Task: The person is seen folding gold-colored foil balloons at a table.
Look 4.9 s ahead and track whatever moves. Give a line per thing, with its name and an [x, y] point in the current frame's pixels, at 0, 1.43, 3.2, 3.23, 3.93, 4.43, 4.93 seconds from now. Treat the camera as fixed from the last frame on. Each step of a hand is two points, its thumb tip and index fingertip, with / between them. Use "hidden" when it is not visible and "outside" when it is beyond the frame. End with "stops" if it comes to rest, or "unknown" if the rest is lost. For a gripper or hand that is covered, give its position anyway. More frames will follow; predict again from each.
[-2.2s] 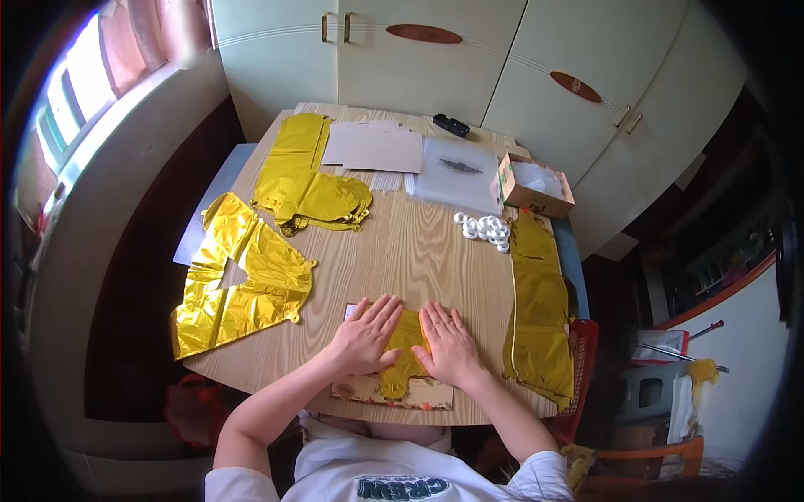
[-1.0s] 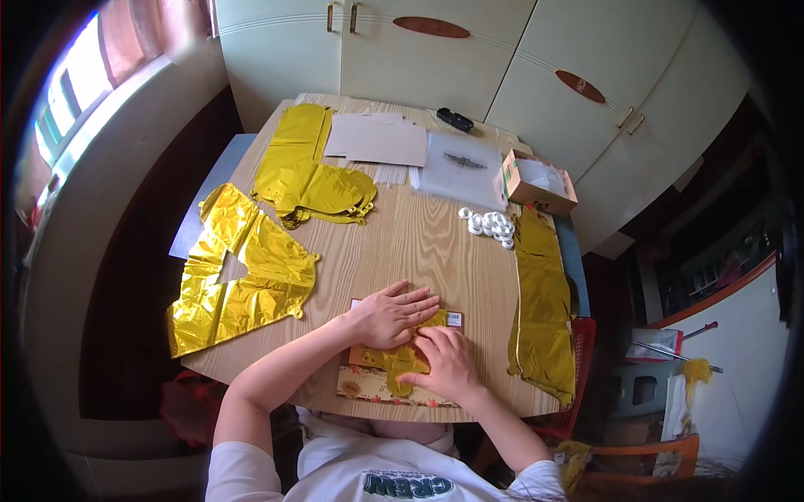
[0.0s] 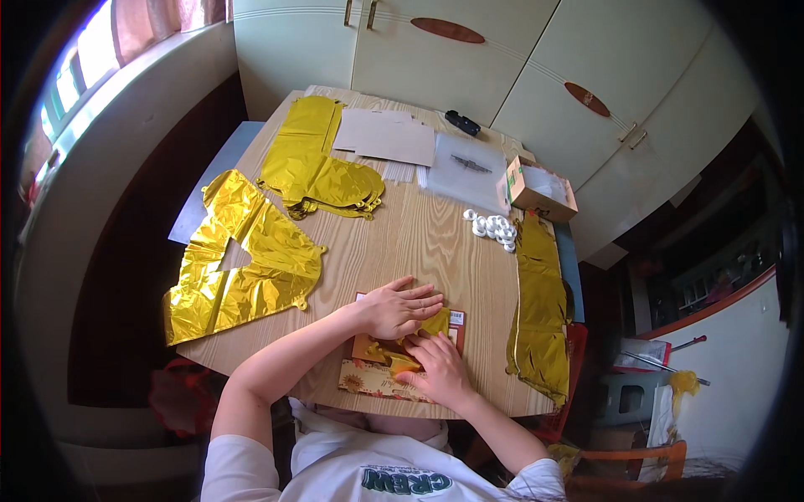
folded gold foil balloon: [400, 343] [401, 338] [414, 321] [414, 321] [412, 322] stops
left hand: [416, 323]/[439, 304] [418, 322]/[438, 304] [420, 333]/[441, 301] [419, 334]/[441, 301] [415, 342]/[439, 293] [417, 325]/[438, 287] unknown
right hand: [399, 374]/[407, 343] [418, 343]/[420, 342] [426, 382]/[423, 369] [426, 382]/[423, 369] [428, 341]/[429, 326] [425, 332]/[428, 331] [426, 331]/[432, 335]

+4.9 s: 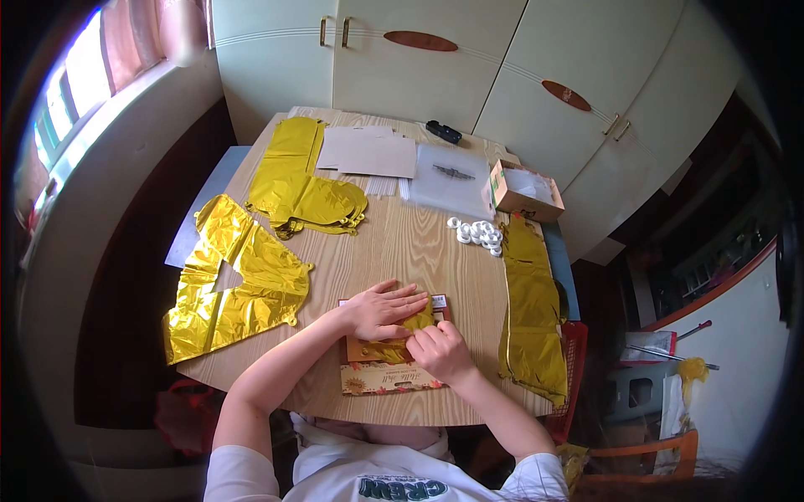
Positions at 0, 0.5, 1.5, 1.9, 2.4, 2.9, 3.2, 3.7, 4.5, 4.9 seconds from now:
right hand: [415, 340]/[421, 344] [423, 357]/[421, 347] [408, 391]/[419, 356] [409, 389]/[427, 356] [408, 366]/[412, 342] [420, 319]/[423, 314] [416, 319]/[423, 306] [408, 342]/[423, 299] [408, 350]/[422, 297] [410, 355]/[419, 312]

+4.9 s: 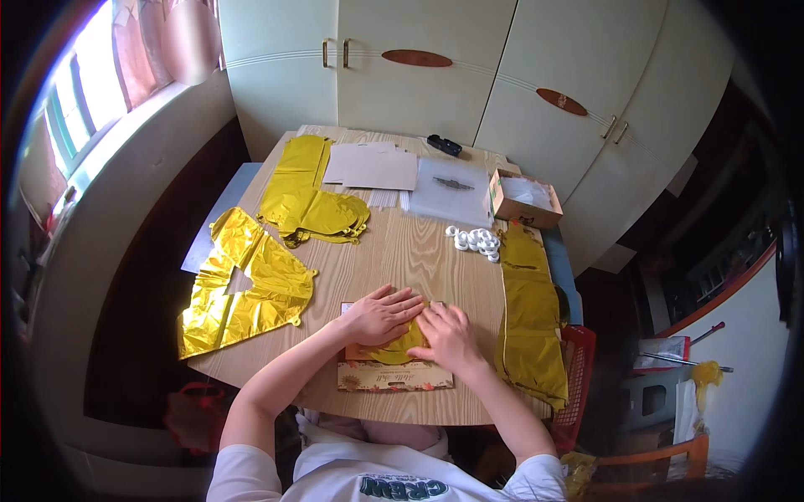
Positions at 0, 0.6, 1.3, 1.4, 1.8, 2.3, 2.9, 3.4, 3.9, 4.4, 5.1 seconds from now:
folded gold foil balloon: [392, 334] [397, 332] [396, 340] [397, 339] [395, 339] [397, 339] [397, 339] [393, 340] [377, 389] [383, 392] [353, 369]
printed FALL backing card: [396, 349] [397, 349] [516, 337] [501, 339] [492, 334] stops
left hand: [406, 330]/[422, 303] [407, 329]/[424, 306] [408, 339]/[424, 308] [408, 337]/[425, 309] [409, 342]/[428, 323] [409, 344]/[427, 325] [391, 339]/[395, 303] [362, 335]/[361, 304] [381, 435]/[387, 392] [346, 420]/[359, 403] [329, 378]/[343, 367]
right hand: [409, 357]/[418, 316] [398, 380]/[389, 365] [523, 376]/[518, 364] [512, 368]/[504, 357] [458, 368]/[452, 353] [427, 317]/[423, 307] [418, 339]/[422, 307] [417, 346]/[422, 310] [404, 398]/[415, 364] [431, 392]/[410, 364] [410, 369]/[416, 345]

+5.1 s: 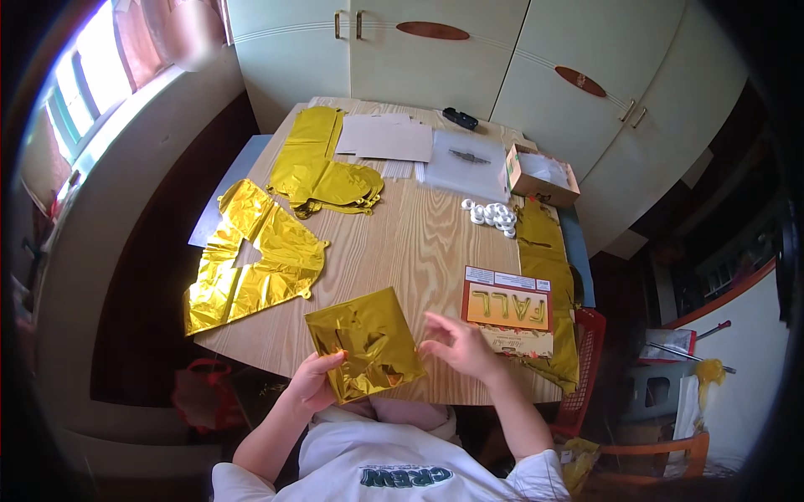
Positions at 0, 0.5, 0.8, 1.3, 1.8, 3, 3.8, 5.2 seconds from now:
folded gold foil balloon: [364, 344] [315, 327] [280, 320] [362, 342] [391, 341] [398, 336] [396, 336] [348, 358]
printed FALL backing card: [507, 310] [431, 360] [448, 324] [401, 340] [401, 333] [398, 336] [397, 336] [353, 351]
left hand: [340, 353]/[355, 342] [291, 343]/[304, 333] [256, 344]/[266, 327] [341, 346]/[356, 338] [370, 342]/[383, 338] [382, 373]/[377, 306] [376, 376]/[363, 310] [342, 394]/[348, 388]
right hand: [424, 345]/[430, 320] [416, 418]/[412, 389] [490, 319]/[500, 290] [429, 313]/[437, 284] [432, 340]/[431, 305] [417, 361]/[420, 301] unknown

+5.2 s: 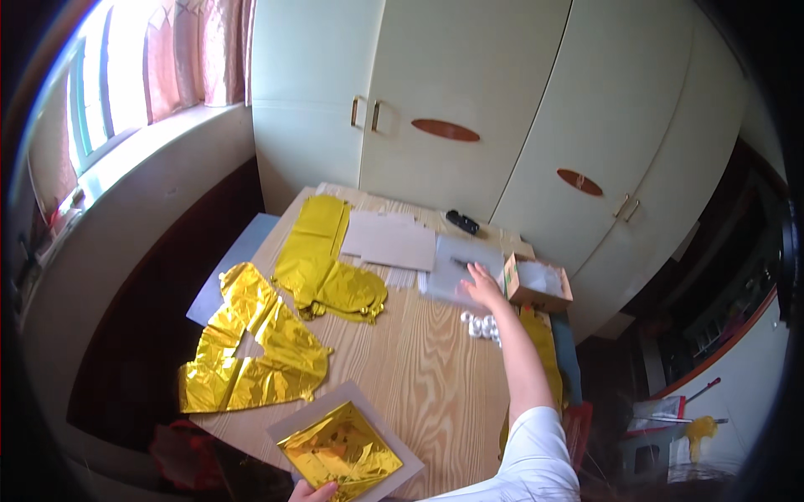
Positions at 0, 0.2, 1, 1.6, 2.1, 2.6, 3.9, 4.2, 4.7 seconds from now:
folded gold foil balloon: [340, 453] [333, 442] [350, 429] [373, 435] [353, 422] [351, 422] [366, 411] [367, 409] [372, 411]
printed FALL backing card: [347, 449] [338, 438] [355, 426] [383, 434] [360, 419] [355, 419] [372, 410] stops
clear plastic bag with warning text: [464, 271] [461, 275] [463, 236] [400, 341] [398, 363] [403, 371] [393, 392] [390, 394] [387, 401]
left hand: [334, 485]/[339, 479] [331, 480]/[338, 479] [341, 461]/[347, 453] [359, 460]/[369, 452] [348, 452]/[354, 443] [349, 450]/[355, 442] [369, 440]/[375, 432] stops
right hand: [461, 283]/[468, 264] [453, 287]/[458, 270] [474, 233]/[479, 222] [410, 358]/[390, 341] [411, 384]/[391, 369] [408, 399]/[405, 391] [386, 419]/[390, 418] [381, 432]/[383, 427] [377, 424]/[380, 423]

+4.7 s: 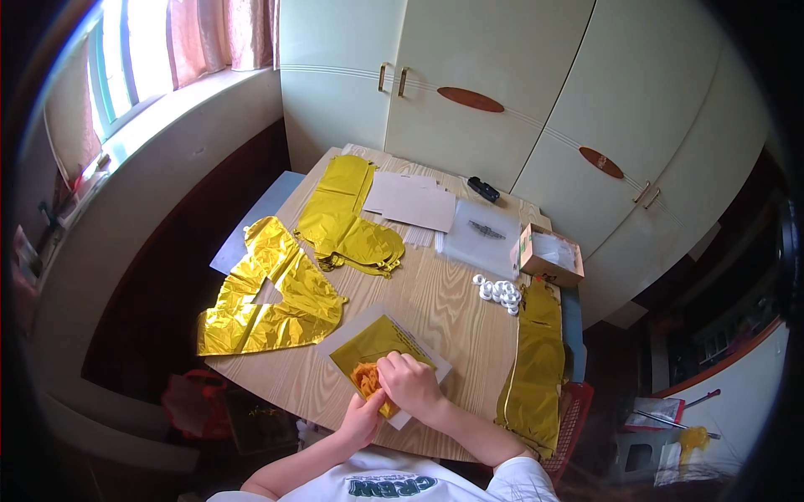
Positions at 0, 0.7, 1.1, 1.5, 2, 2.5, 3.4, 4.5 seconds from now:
folded gold foil balloon: [382, 360] [384, 370] [383, 379] [388, 376] [394, 364] [387, 356] [389, 351] [398, 332]
printed FALL backing card: [384, 361] [386, 371] [383, 379] [388, 376] [395, 364] [387, 354] [389, 349] [400, 335]
clear plastic bag with warning text: [396, 348] [394, 358] [387, 371] [391, 369] [397, 359] [387, 354] [387, 351] [400, 336]
left hand: [380, 390]/[384, 380] [373, 406]/[381, 394] [360, 419]/[375, 414] [357, 415]/[380, 412] [362, 414]/[384, 409] [369, 415]/[376, 401] [364, 399]/[367, 386] [373, 346]/[379, 332]
right hand: [384, 372]/[387, 371] [384, 382]/[388, 382] [373, 418]/[374, 401] [376, 413]/[375, 393] [385, 399]/[383, 382] [388, 396]/[393, 373] [404, 385]/[399, 375] [481, 284]/[485, 285]

